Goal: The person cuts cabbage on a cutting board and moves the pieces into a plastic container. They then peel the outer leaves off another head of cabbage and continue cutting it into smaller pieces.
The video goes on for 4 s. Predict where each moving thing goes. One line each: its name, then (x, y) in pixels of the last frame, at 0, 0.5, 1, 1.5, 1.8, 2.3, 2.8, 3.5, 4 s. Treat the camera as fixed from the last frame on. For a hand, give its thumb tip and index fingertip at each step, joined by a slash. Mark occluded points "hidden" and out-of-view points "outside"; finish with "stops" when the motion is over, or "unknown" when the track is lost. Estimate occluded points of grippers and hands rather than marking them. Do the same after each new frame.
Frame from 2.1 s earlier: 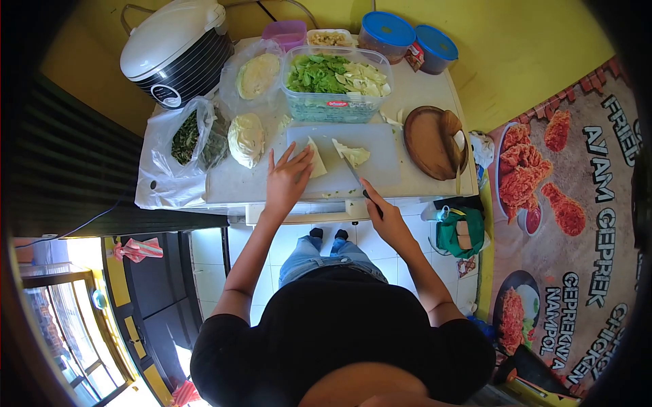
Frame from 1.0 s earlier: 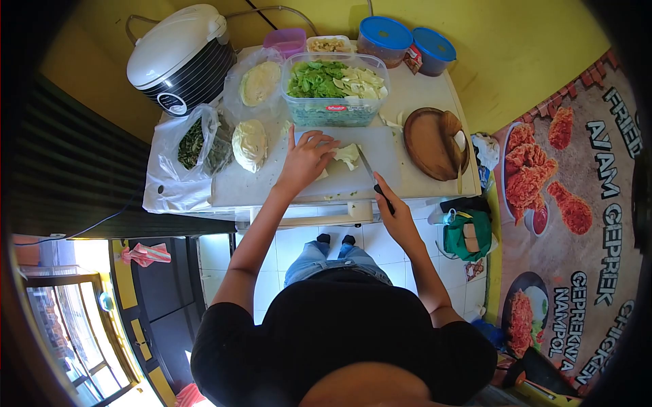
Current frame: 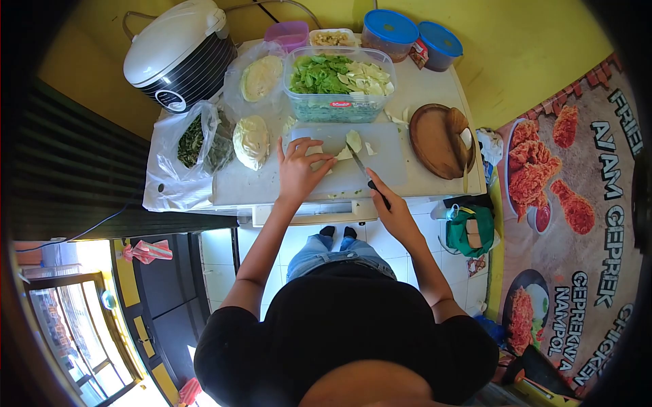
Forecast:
black-handled kitchen knife: (366, 174) (353, 171) (357, 179) (366, 171) (369, 171) (366, 169) (371, 178) (371, 164) (364, 159)
left hand: (332, 163)/(329, 158) (333, 163)/(331, 160) (332, 163)/(329, 161) (344, 161)/(340, 153) (347, 162)/(341, 155) (346, 162)/(341, 157) (343, 162)/(339, 153) (352, 157)/(347, 145) (350, 156)/(346, 146)
right hand: (373, 192)/(370, 170) (364, 198)/(358, 173) (364, 201)/(360, 174) (372, 190)/(367, 165) (376, 188)/(371, 164) (376, 192)/(370, 167) (381, 200)/(376, 177) (377, 182)/(375, 156) (371, 181)/(368, 154)

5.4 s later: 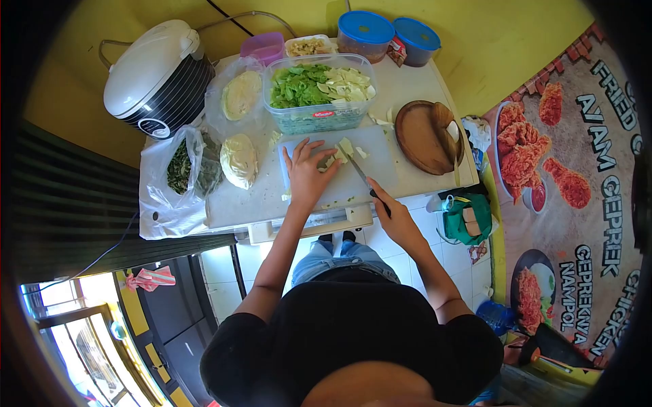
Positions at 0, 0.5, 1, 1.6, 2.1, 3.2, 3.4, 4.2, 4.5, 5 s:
black-handled kitchen knife: (367, 182) (375, 173) (361, 163) (369, 171) (365, 172) (379, 176) (386, 173) (395, 157) (394, 158) (383, 152)
loose cabbage leaf pieces: hidden hidden (345, 151) (340, 155) (341, 153) (340, 155) (340, 155) (359, 159) (354, 163) (363, 70)
right hand: (375, 202)/(369, 178) (381, 192)/(378, 167) (366, 184)/(365, 159) (374, 187)/(370, 165) (371, 190)/(367, 167) (383, 195)/(376, 174) (390, 191)/(388, 167) (401, 180)/(399, 159) (399, 177)/(396, 157) (389, 170)/(384, 150)

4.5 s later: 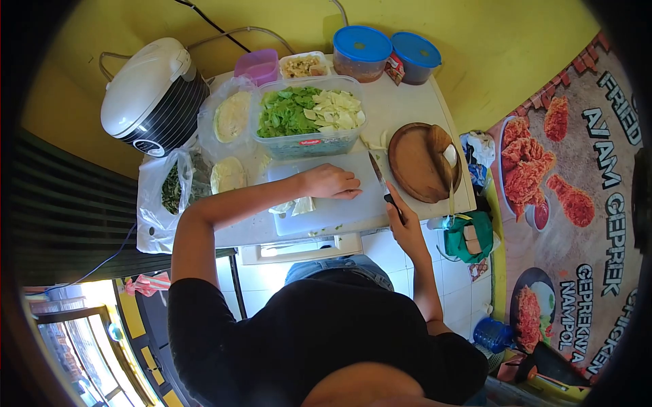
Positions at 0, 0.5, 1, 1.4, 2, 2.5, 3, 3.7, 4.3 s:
black-handled kitchen knife: (384, 186) (372, 180) (375, 178) (376, 175) (373, 185) (366, 191) (337, 208) (321, 200) (320, 200)
triangular cabbage wedge: (300, 206) (300, 206) (300, 206) (300, 206) (300, 206) (300, 206) (311, 195) stops
loose cabbage leaf pieces: (343, 190) (346, 99) (335, 112) hidden hidden hidden hidden hidden hidden
left hand: (356, 195)/(345, 188) (367, 104)/(346, 105) (349, 120)/(348, 110) (327, 191)/(333, 176) (345, 116)/(348, 105) (305, 171)/(311, 159) (311, 212)/(309, 194) stops
right hand: (388, 207)/(387, 185) (378, 200)/(375, 178) (381, 196)/(377, 176) (382, 194)/(379, 174) (378, 203)/(375, 181) (371, 209)/(367, 188) (343, 223)/(337, 198) (331, 225)/(325, 197) (333, 232)/(326, 199)

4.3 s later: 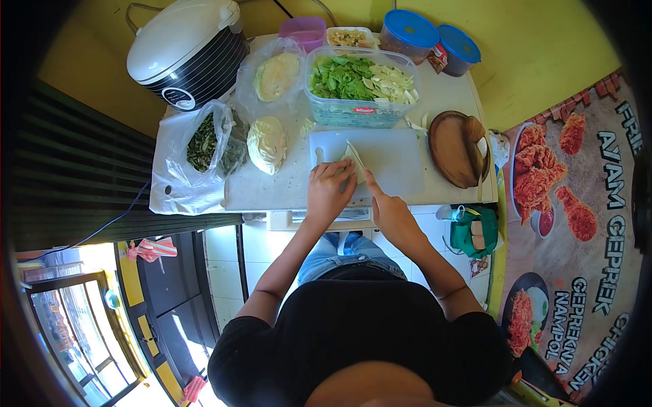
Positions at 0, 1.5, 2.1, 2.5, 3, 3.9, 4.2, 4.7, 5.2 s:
black-handled kitchen knife: (364, 170) (364, 178) (362, 177) (369, 186) (364, 181) (375, 190) (378, 173) (363, 148) (439, 131)
thin cabbage core strip: hidden (362, 160) (362, 160) (362, 160) (362, 160) (362, 160) (362, 160) (358, 157) (422, 134)
right hand: (373, 203)/(369, 169) (372, 220)/(367, 176) (363, 210)/(365, 173) (374, 226)/(372, 184) (366, 213)/(368, 178) (381, 222)/(381, 189) (382, 191)/(389, 160) (369, 169)/(376, 165) (429, 154)/(430, 155)

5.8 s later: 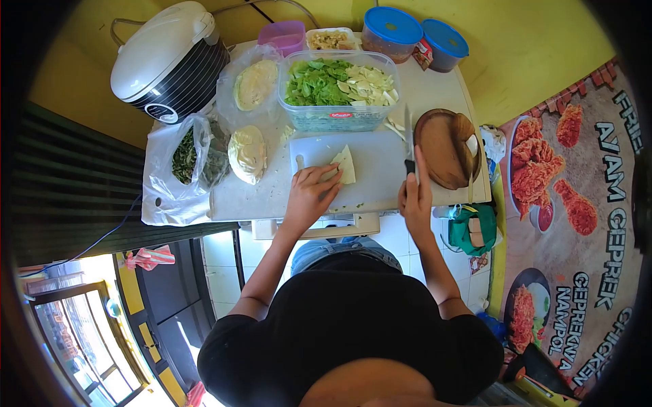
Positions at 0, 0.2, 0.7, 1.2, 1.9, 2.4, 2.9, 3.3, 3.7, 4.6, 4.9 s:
black-handled kitchen knife: (410, 153) (368, 178) (354, 182) (350, 180) (381, 200) (383, 189) (379, 186) (378, 185) (374, 188) (367, 185) (376, 199)
triangular cabbage wedge: (343, 167) (345, 166) (342, 167) (341, 165) (334, 170) (333, 165) (333, 160) (333, 160) (333, 160) (333, 160) (334, 177)
long cabbage slice: hidden hidden hidden (349, 161) (362, 164) (363, 164) (362, 164) (362, 164) (362, 165) (362, 166) (368, 166)
left hand: (337, 188)/(340, 173) (340, 187)/(341, 174) (339, 185)/(338, 173) (339, 185)/(338, 176) (333, 184)/(333, 174) (351, 182)/(357, 168) (346, 184)/(349, 172) (345, 182)/(348, 171) (344, 181)/(347, 172) (345, 181)/(346, 172) (336, 175)/(337, 165)
right hand: (411, 175)/(414, 151) (376, 196)/(377, 170) (360, 204)/(357, 177) (356, 206)/(354, 176) (387, 226)/(386, 199) (387, 210)/(386, 184) (386, 206)/(382, 183) (386, 205)/(382, 182) (383, 209)/(379, 184) (373, 203)/(368, 179) (382, 220)/(378, 196)

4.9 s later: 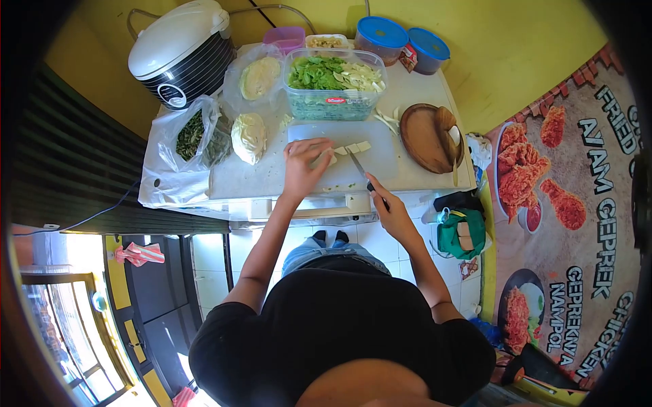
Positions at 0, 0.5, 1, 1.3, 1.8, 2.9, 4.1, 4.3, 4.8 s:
black-handled kitchen knife: (367, 178) (357, 170) (354, 169) (350, 170) (343, 165) (336, 173) (375, 162) (387, 162) (403, 155)
triangular cabbage wedge: (328, 158) (325, 156) (326, 154) (328, 152) (327, 152) (320, 156) (331, 151) (346, 152) (368, 155)
long cabbage slice: (352, 149) (352, 149) (352, 149) (352, 149) (352, 149) (352, 149) (352, 149) (352, 149) (373, 152)
left hand: (330, 154)/(331, 145) (331, 165)/(325, 151) (325, 162)/(323, 150) (323, 158)/(321, 152) (323, 159)/(320, 151) (312, 158)/(308, 152) (339, 175)/(326, 131) (359, 171)/(359, 129) (378, 166)/(371, 158)
right hand: (373, 197)/(368, 176) (364, 186)/(359, 165) (363, 185)/(357, 164) (359, 188)/(352, 165) (354, 184)/(346, 161) (344, 191)/(338, 167) (380, 185)/(378, 161) (391, 184)/(391, 161) (405, 174)/(405, 154)

